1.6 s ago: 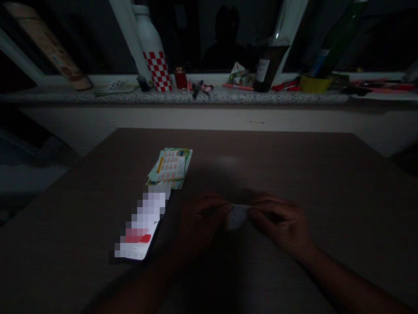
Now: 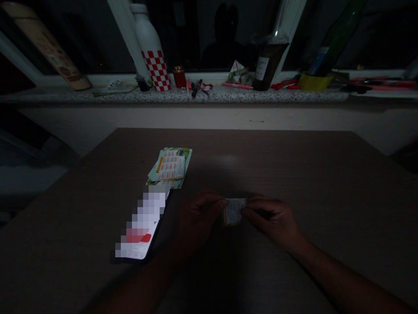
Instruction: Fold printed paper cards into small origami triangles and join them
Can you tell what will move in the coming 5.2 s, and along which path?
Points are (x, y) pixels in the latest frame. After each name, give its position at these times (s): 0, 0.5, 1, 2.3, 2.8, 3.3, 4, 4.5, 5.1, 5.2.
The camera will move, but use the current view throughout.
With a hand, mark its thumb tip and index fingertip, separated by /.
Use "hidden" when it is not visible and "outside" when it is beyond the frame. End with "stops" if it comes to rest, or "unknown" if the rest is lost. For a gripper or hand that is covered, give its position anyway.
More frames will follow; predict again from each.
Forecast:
small folded printed paper card: (234, 211) (233, 210) (231, 207) (231, 204) (229, 205) (236, 213) (234, 213) (233, 210) (234, 201) (233, 201)
right hand: (243, 212)/(242, 215) (243, 214)/(242, 218) (242, 214)/(242, 219) (242, 215)/(244, 223) (241, 216)/(242, 223) (244, 211)/(244, 214) (245, 211)/(244, 214) (244, 209)/(243, 213) (246, 207)/(244, 208) (247, 208)/(244, 204)

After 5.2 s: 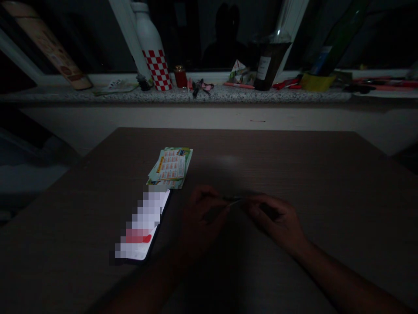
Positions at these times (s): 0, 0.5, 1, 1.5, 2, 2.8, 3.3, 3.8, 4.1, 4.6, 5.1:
small folded printed paper card: (234, 201) (239, 205) (238, 212) (236, 212) (237, 210) (237, 210) (237, 207) stops
left hand: (227, 209)/(229, 206) (232, 229)/(240, 231) (224, 229)/(238, 230) (224, 227)/(234, 227) (226, 211)/(225, 215) (229, 209)/(228, 210) (229, 205)/(227, 204) (228, 201)/(227, 200) stops
right hand: (248, 209)/(246, 205) (250, 209)/(243, 194) (246, 220)/(240, 212) (243, 223)/(233, 216) (243, 223)/(233, 215) (240, 219)/(234, 213) (239, 217)/(235, 208) (239, 213)/(235, 207) (239, 213)/(237, 212) (239, 213)/(236, 209) (239, 214)/(230, 201)

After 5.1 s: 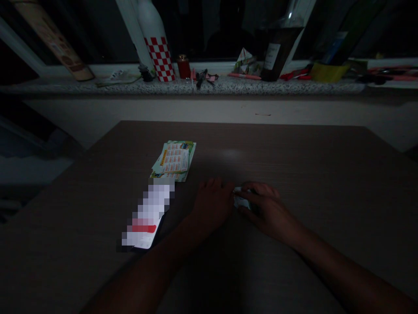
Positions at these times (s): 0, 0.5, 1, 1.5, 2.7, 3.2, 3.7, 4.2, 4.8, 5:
left hand: (233, 194)/(230, 192) (231, 194)/(229, 192) (232, 194)/(230, 192) (233, 195)/(228, 192) (221, 195)/(225, 192) (225, 202)/(233, 195) (242, 204)/(239, 208) (247, 212)/(247, 215) (245, 209)/(243, 213) (245, 210)/(243, 213)
right hand: (243, 207)/(234, 194) (243, 207)/(234, 195) (240, 204)/(235, 195) (244, 208)/(234, 195) (244, 208)/(235, 196) (247, 213)/(235, 197) (253, 210)/(246, 207) (254, 216)/(249, 217) stops

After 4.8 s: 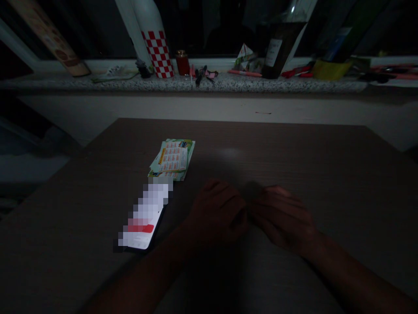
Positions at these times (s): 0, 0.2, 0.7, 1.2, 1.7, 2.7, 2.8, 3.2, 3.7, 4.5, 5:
small folded printed paper card: hidden hidden (246, 211) (258, 193) (247, 208) (248, 201) (246, 201) (241, 210) (241, 209) (253, 205) (255, 206)
left hand: (245, 210)/(242, 213) (244, 210)/(242, 214) (242, 209)/(240, 213) (221, 195)/(221, 198) (241, 208)/(239, 212) (242, 201)/(240, 195) (240, 199)/(238, 193) (239, 199)/(234, 187) (237, 196)/(228, 176) (245, 208)/(243, 187) (247, 210)/(247, 194)
right hand: (254, 214)/(248, 215) (255, 215)/(248, 217) (254, 218)/(251, 220) (277, 206)/(273, 206) (258, 215)/(254, 217) (259, 200)/(261, 194) (256, 202)/(257, 195) (257, 201)/(255, 197) (256, 218)/(249, 207) (263, 201)/(264, 205) (262, 199)/(266, 205)

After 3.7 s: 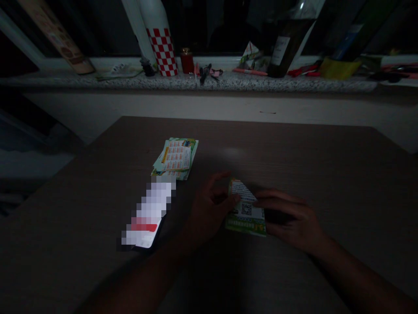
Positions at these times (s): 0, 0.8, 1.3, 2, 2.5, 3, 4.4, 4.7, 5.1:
small folded printed paper card: (246, 210) (258, 206) (260, 207) (248, 205) (247, 203) (248, 205) stops
left hand: (242, 197)/(232, 176) (250, 209)/(247, 188) (252, 211)/(251, 195) (245, 201)/(245, 197) (248, 208)/(243, 193) (246, 209)/(246, 198) (245, 210)/(246, 201) stops
right hand: (260, 219)/(254, 208) (269, 203)/(269, 207) (267, 200)/(271, 207) (255, 200)/(257, 208) (255, 197)/(258, 208) (254, 201)/(259, 211) (250, 215)/(247, 216) (250, 214)/(248, 217) (251, 214)/(246, 215)

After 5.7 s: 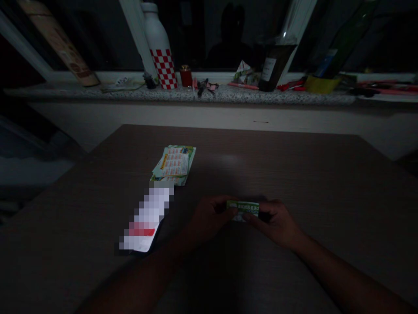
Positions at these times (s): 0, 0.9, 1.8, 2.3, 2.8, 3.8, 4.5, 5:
small folded printed paper card: (243, 211) (243, 210) (247, 211) (244, 206) (244, 209) (243, 212) (243, 210) (247, 220)
left hand: (239, 211)/(242, 206) (239, 211)/(242, 207) (242, 219)/(241, 217) (242, 214)/(240, 213) (241, 214)/(239, 215) (242, 218)/(235, 219) (232, 203)/(237, 204) (242, 215)/(243, 218)
right hand: (244, 216)/(241, 220) (245, 215)/(244, 221) (249, 211)/(251, 217) (246, 213)/(248, 213) (246, 211)/(246, 215) (257, 203)/(253, 211) (257, 213)/(252, 212) (252, 213)/(249, 215)

